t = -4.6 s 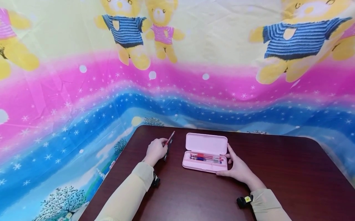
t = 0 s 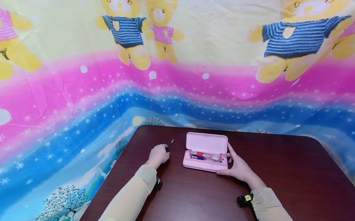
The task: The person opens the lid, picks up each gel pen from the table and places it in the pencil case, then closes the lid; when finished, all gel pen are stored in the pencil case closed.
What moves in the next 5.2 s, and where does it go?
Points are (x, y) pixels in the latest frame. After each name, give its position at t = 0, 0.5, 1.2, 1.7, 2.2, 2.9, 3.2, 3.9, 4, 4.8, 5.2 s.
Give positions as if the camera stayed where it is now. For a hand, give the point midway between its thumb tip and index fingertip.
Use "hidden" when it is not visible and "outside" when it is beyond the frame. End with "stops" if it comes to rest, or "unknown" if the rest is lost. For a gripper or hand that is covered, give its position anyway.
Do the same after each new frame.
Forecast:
black gel pen: (169, 148) (170, 147) (186, 139) (202, 148) (207, 157) (206, 158) stops
left hand: (170, 150) (171, 150) (186, 143) (199, 151) (204, 158) (204, 157) (203, 157) (195, 129) (195, 129) (198, 137) (199, 143)

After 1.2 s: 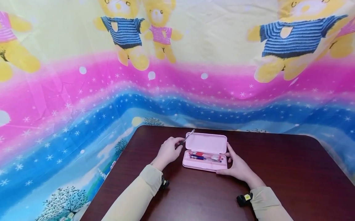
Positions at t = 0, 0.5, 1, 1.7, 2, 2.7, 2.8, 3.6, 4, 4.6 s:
black gel pen: (185, 139) (201, 148) (207, 157) (206, 158) (205, 158) (204, 159) (204, 159) (204, 159) (204, 159) hidden
pink pencil case: (206, 153) (206, 153) (206, 153) (206, 153) (206, 153) (205, 153) (206, 153) (206, 154) (206, 157) (206, 160)
left hand: (185, 143) (199, 151) (204, 157) (203, 157) (203, 157) (194, 129) (194, 129) (198, 137) (198, 143) (201, 155)

